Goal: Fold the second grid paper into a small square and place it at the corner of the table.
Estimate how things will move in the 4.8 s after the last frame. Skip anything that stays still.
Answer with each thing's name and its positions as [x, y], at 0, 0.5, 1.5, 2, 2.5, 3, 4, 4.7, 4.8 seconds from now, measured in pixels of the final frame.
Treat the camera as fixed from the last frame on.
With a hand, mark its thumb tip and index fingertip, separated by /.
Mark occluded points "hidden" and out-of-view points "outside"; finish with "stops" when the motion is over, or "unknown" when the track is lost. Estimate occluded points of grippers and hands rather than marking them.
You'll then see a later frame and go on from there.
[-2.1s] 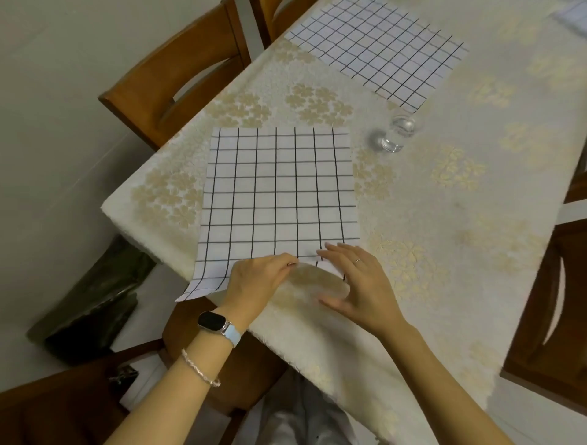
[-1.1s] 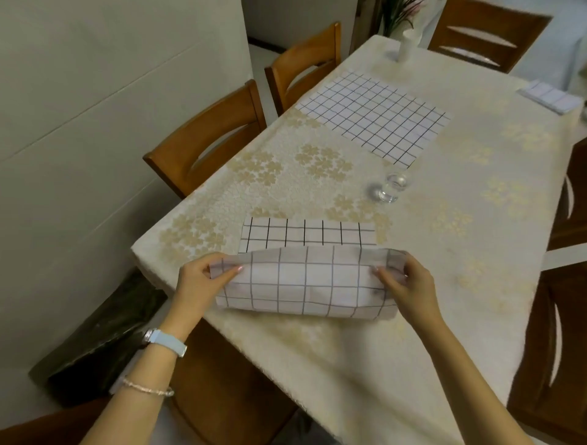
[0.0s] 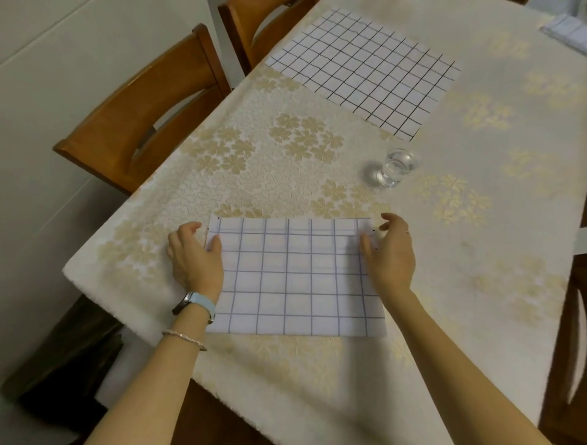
white grid paper: [293, 276] [290, 275] [290, 282] [288, 279] [287, 276] [294, 327] [307, 386] [304, 373] [300, 361]
left hand: [214, 237]/[199, 227] [286, 318]/[283, 286] [334, 348]/[328, 312] [362, 349]/[351, 310] [354, 346]/[362, 306] [321, 425]/[352, 392] outside [252, 405]/[250, 395] [248, 375]/[246, 372]
right hand: [365, 233]/[385, 216] [294, 310]/[296, 279] [390, 332]/[398, 310] [394, 334]/[399, 316] [409, 342]/[415, 319] [388, 365]/[379, 344] outside [367, 380]/[366, 375] [358, 357]/[372, 367]

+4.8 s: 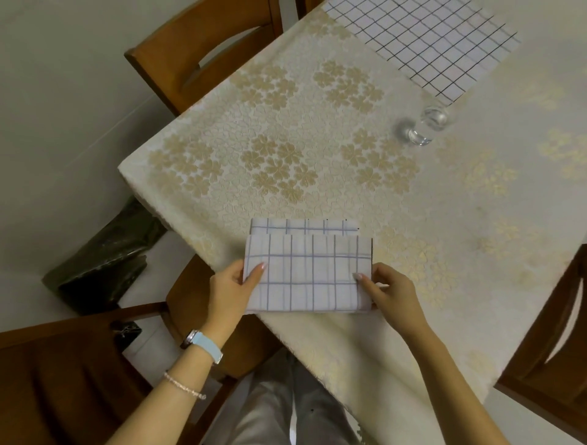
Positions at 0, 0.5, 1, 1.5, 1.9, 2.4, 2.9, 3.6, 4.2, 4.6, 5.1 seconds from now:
white grid paper: [308, 268] [306, 259] [307, 259] [305, 261] [306, 260] [305, 261] [306, 261] [308, 260] [316, 284] [344, 302] [352, 314]
left hand: [263, 269]/[263, 266] [259, 242]/[254, 258] [278, 260]/[274, 240] [300, 276]/[289, 243] [295, 274]/[286, 244] [279, 266]/[265, 238] [250, 305]/[243, 295] [253, 301]/[249, 298] [244, 302]/[245, 272] [273, 309]/[306, 283] [297, 323]/[324, 305]
right hand: [358, 275]/[368, 287] [351, 251]/[358, 260] [352, 251]/[358, 259] [358, 248]/[370, 238] [297, 264]/[294, 239] [321, 264]/[330, 233] [301, 307]/[297, 275] [291, 306]/[279, 280] [318, 323]/[298, 302] [348, 346]/[338, 324] [370, 362]/[364, 334]

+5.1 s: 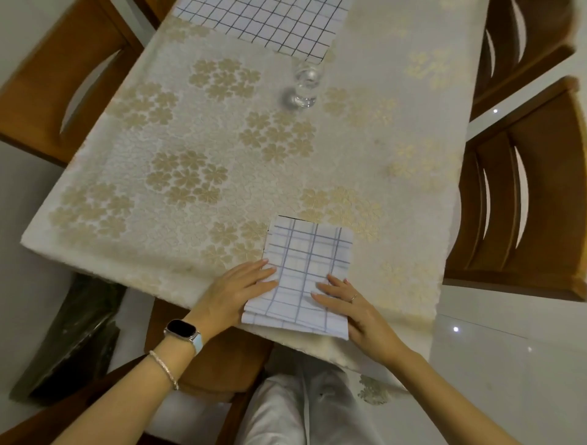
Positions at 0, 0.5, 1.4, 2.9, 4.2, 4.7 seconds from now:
white grid paper: [303, 276] [302, 280] [307, 252] [304, 252] [322, 314] [442, 374]
left hand: [260, 307]/[276, 280] [256, 309]/[269, 294] [269, 243]/[265, 251] [294, 253]/[280, 226] [299, 291]/[309, 295] [411, 346]/[416, 345]
right hand: [331, 310]/[316, 288] [341, 315]/[330, 294] [348, 258]/[350, 273] [316, 260]/[321, 231] [341, 321]/[343, 319] [473, 377]/[470, 360]

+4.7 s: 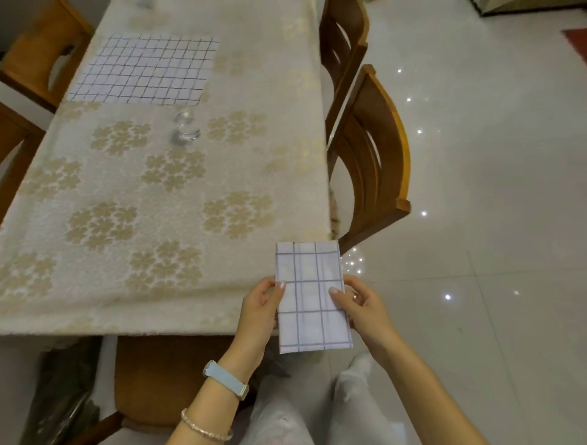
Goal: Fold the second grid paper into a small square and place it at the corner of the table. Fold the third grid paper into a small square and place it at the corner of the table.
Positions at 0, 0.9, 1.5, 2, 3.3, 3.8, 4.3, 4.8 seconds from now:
white grid paper: [312, 295] [513, 187] [499, 68] outside outside [289, 10] stops
left hand: [283, 283]/[291, 282] [505, 167]/[507, 159] [495, 45]/[491, 42] outside outside [288, 6]/[283, 10] outside outside
right hand: [331, 289]/[329, 277] [560, 174]/[547, 172] [537, 43]/[527, 45] outside outside outside outside outside

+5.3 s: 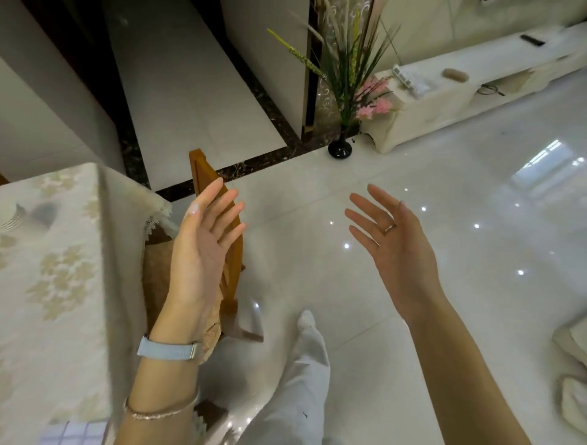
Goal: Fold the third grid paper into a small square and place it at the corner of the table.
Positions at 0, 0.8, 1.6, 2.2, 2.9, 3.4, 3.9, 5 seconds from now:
left hand: [198, 204]/[221, 182] [132, 64]/[139, 62] [12, 59]/[9, 64] outside outside outside outside outside
right hand: [400, 202]/[368, 186] [254, 22]/[234, 26] outside outside outside outside outside outside

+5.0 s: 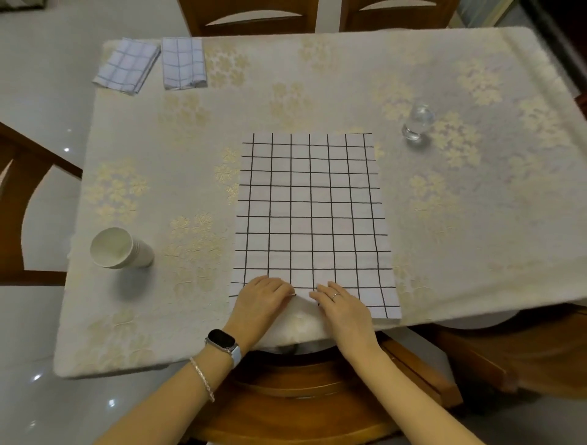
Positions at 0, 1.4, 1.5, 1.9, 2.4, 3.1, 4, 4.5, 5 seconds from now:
white grid paper: [312, 220] [307, 220] [306, 220] [308, 218] [307, 215] [307, 213] [309, 213] [311, 213] [338, 211]
left hand: [284, 306]/[289, 298] [249, 184]/[248, 187] [249, 183]/[247, 187] [250, 179]/[241, 174] [303, 224]/[299, 198] [293, 243]/[281, 212] [240, 253]/[220, 242] [250, 238]/[246, 238] [316, 219]/[312, 216]
right hand: [326, 331]/[316, 304] [335, 175]/[329, 169] [333, 173]/[328, 168] [334, 171]/[332, 159] [307, 208]/[311, 186] [316, 235]/[325, 209] [274, 268]/[278, 239] [307, 252]/[310, 228] [312, 261]/[317, 232]

